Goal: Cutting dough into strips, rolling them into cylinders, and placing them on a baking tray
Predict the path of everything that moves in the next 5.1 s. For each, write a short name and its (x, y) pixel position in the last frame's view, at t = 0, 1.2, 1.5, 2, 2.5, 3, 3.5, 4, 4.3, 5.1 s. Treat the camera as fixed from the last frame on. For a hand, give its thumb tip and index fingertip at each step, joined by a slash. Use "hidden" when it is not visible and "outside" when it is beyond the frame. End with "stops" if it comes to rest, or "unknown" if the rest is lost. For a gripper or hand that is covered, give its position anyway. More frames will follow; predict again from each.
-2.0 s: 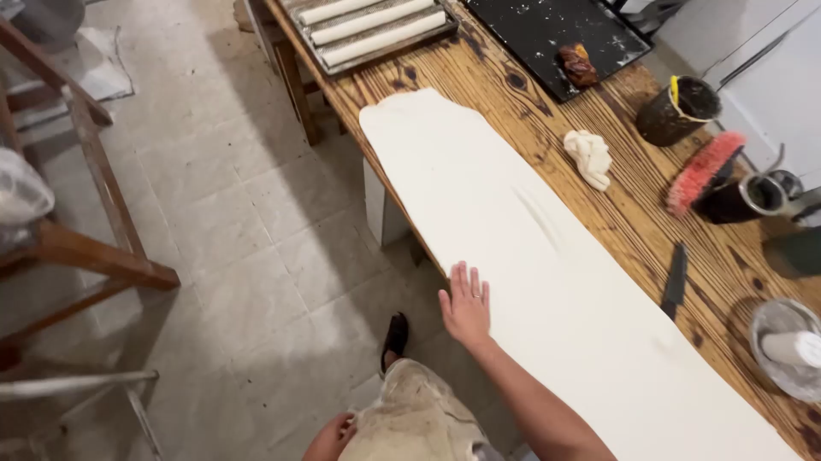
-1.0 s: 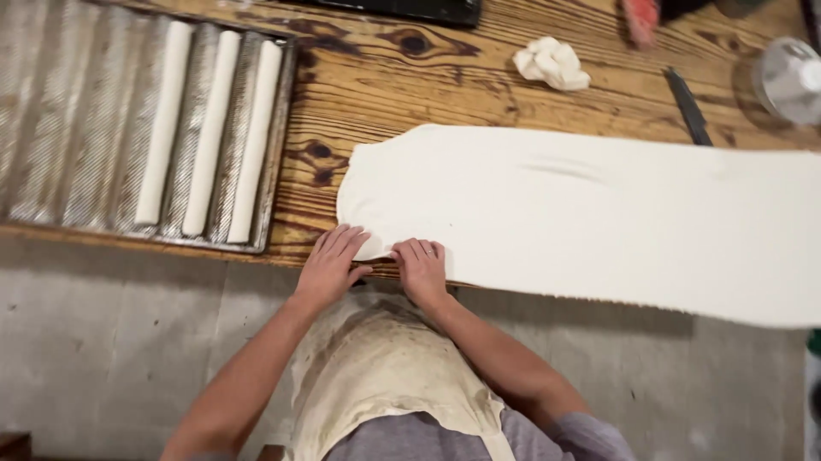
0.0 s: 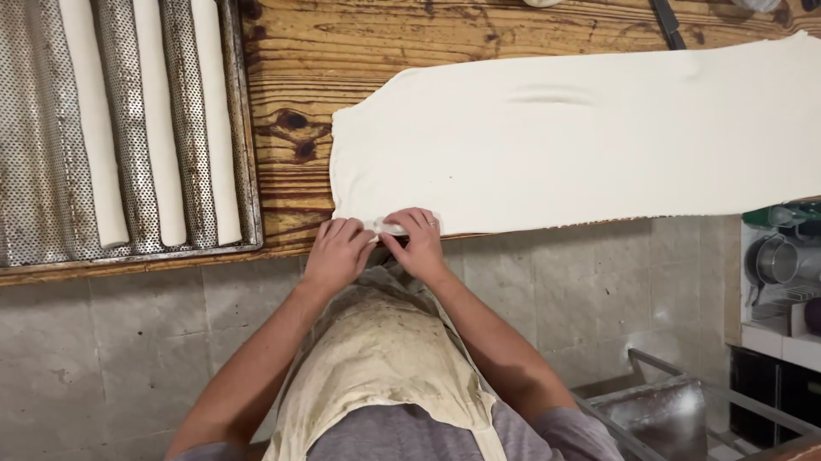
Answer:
large white dough sheet: (577, 138) (579, 138) (576, 139) (607, 131) (613, 135) (579, 138) (582, 137) (604, 136) (603, 129) (572, 121)
left hand: (374, 246)/(371, 237) (400, 224)/(390, 182) (406, 219)/(403, 178) (460, 224)/(458, 185) (511, 227)/(523, 195) (397, 221)/(385, 187) (416, 223)/(418, 188) (523, 216)/(524, 185) (591, 219)/(600, 188) (655, 201)/(666, 177)
right hand: (380, 236)/(384, 222) (432, 213)/(435, 178) (454, 194)/(460, 158) (501, 171)/(507, 137) (536, 209)/(543, 177) (555, 218)/(562, 187) (565, 216)/(569, 185) (595, 208)/(600, 174) (630, 222)/(628, 195) (681, 210)/(685, 182)

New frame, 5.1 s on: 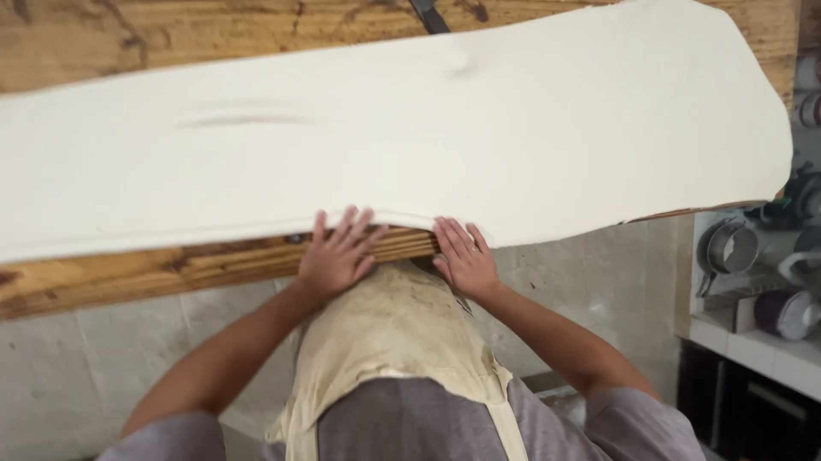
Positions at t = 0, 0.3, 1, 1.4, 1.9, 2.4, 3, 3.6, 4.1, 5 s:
large white dough sheet: (366, 134) (396, 142) (425, 140) (458, 128) (462, 126) (550, 119) (591, 114) (635, 95) (622, 96) (595, 108)
left hand: (377, 258)/(389, 227) (392, 245)/(399, 213) (516, 231)/(520, 198) (555, 216)/(560, 181) (589, 219)/(602, 185) (643, 225)/(660, 192) (678, 201)/(693, 162) (733, 208)/(752, 176) (745, 193)/(767, 160) (736, 187)/(758, 154)
right hand: (431, 262)/(434, 227) (484, 233)/(495, 201) (564, 185)/(587, 151) (585, 178)/(598, 146) (625, 187)/(630, 157) (653, 227)/(661, 192) (726, 152)/(753, 119) (737, 208)/(747, 175) (774, 171)/(788, 145) (785, 147)/(779, 126)

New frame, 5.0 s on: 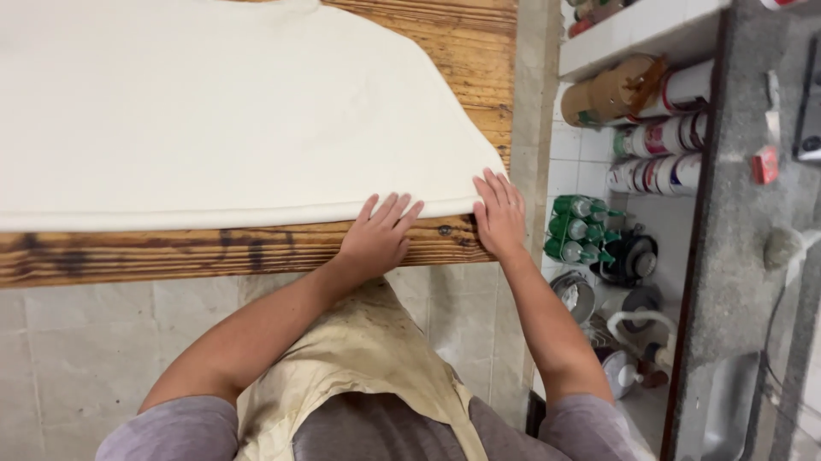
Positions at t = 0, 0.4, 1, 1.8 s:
large white dough sheet: (205, 115) (166, 118) (178, 70) (178, 70)
left hand: (408, 241)/(421, 205) (344, 246)/(353, 211) outside outside
right hand: (475, 203)/(474, 178) (479, 217)/(481, 196) (452, 213)/(460, 193) (34, 88)/(47, 52)

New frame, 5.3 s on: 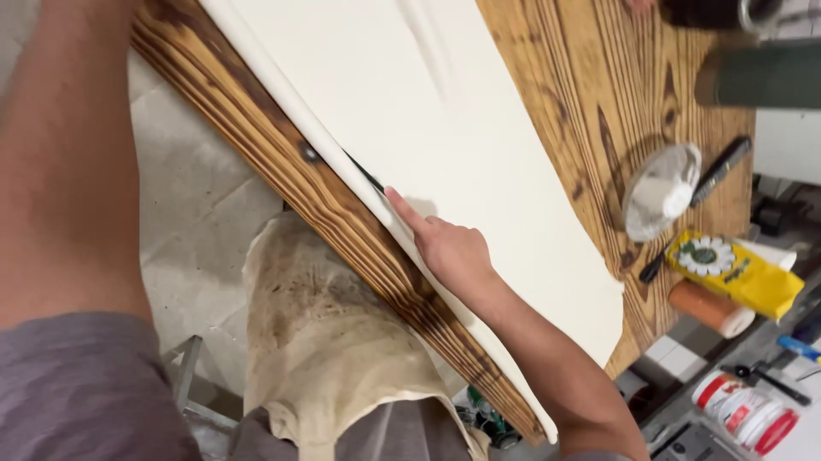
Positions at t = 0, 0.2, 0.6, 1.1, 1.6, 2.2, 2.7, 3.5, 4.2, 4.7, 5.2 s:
black kitchen knife: (375, 183) (428, 245) (498, 336) (545, 408) (565, 449) outside (601, 457) outside outside outside (580, 430)
small dough scrap: hidden hidden hidden hidden hidden hidden hidden outside outside outside (478, 384)
right hand: (422, 236)/(392, 194) (483, 292)/(449, 258) (536, 380)/(517, 355) (575, 452)/(566, 429) outside outside outside outside outside outside (571, 458)/(575, 446)

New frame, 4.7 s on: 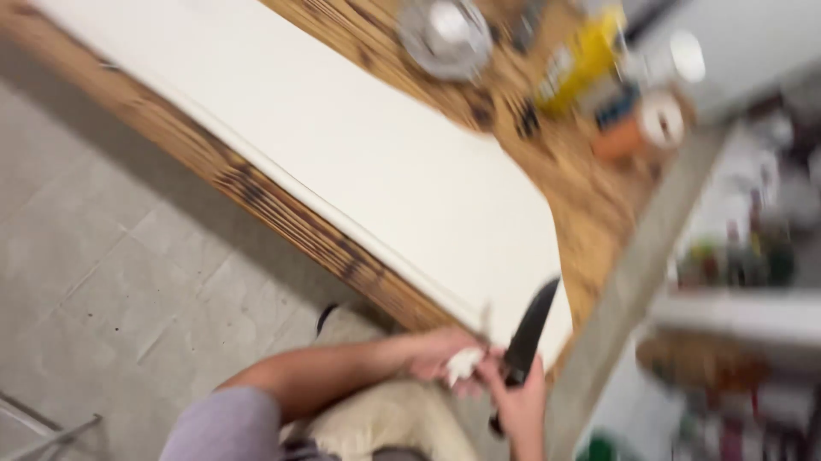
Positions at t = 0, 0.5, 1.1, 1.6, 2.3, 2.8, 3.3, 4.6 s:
black kitchen knife: (523, 346) (480, 275) (442, 284) (490, 348) outside (508, 382) (491, 329) (319, 268)
small dough scrap: (463, 364) (306, 221) outside hidden hidden hidden hidden hidden
left hand: (487, 352)/(494, 367) (296, 185)/(303, 199) outside (395, 281)/(409, 274) (525, 405)/(553, 380) (428, 343)/(442, 311) (441, 293)/(428, 250) (239, 188)/(250, 184)
right hand: (486, 362)/(508, 347) (454, 289)/(466, 281) (417, 298)/(428, 299) (474, 363)/(493, 358) outside (509, 407)/(525, 390) (496, 351)/(503, 332) (298, 286)/(336, 252)

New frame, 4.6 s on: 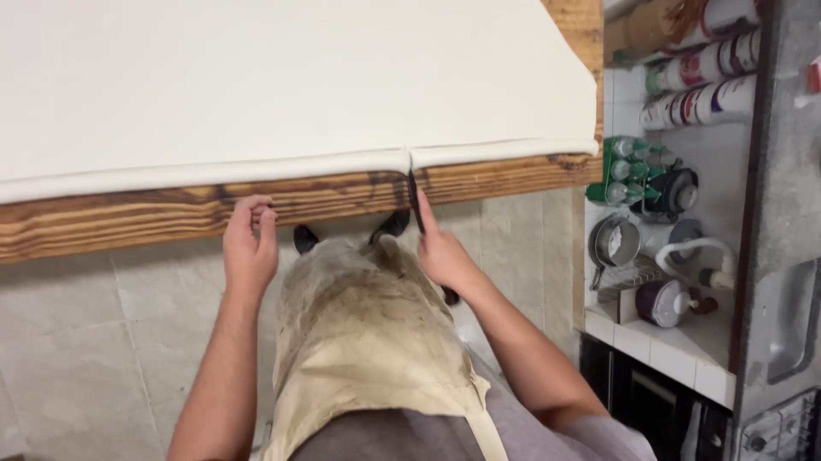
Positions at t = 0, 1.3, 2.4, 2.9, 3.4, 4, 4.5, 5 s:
black kitchen knife: (419, 218) (155, 213) outside outside outside outside outside outside
left hand: (266, 214)/(268, 202) (66, 239)/(46, 213) outside outside outside outside outside outside
right hand: (420, 246)/(418, 193) (164, 244)/(167, 196) outside outside outside outside outside outside

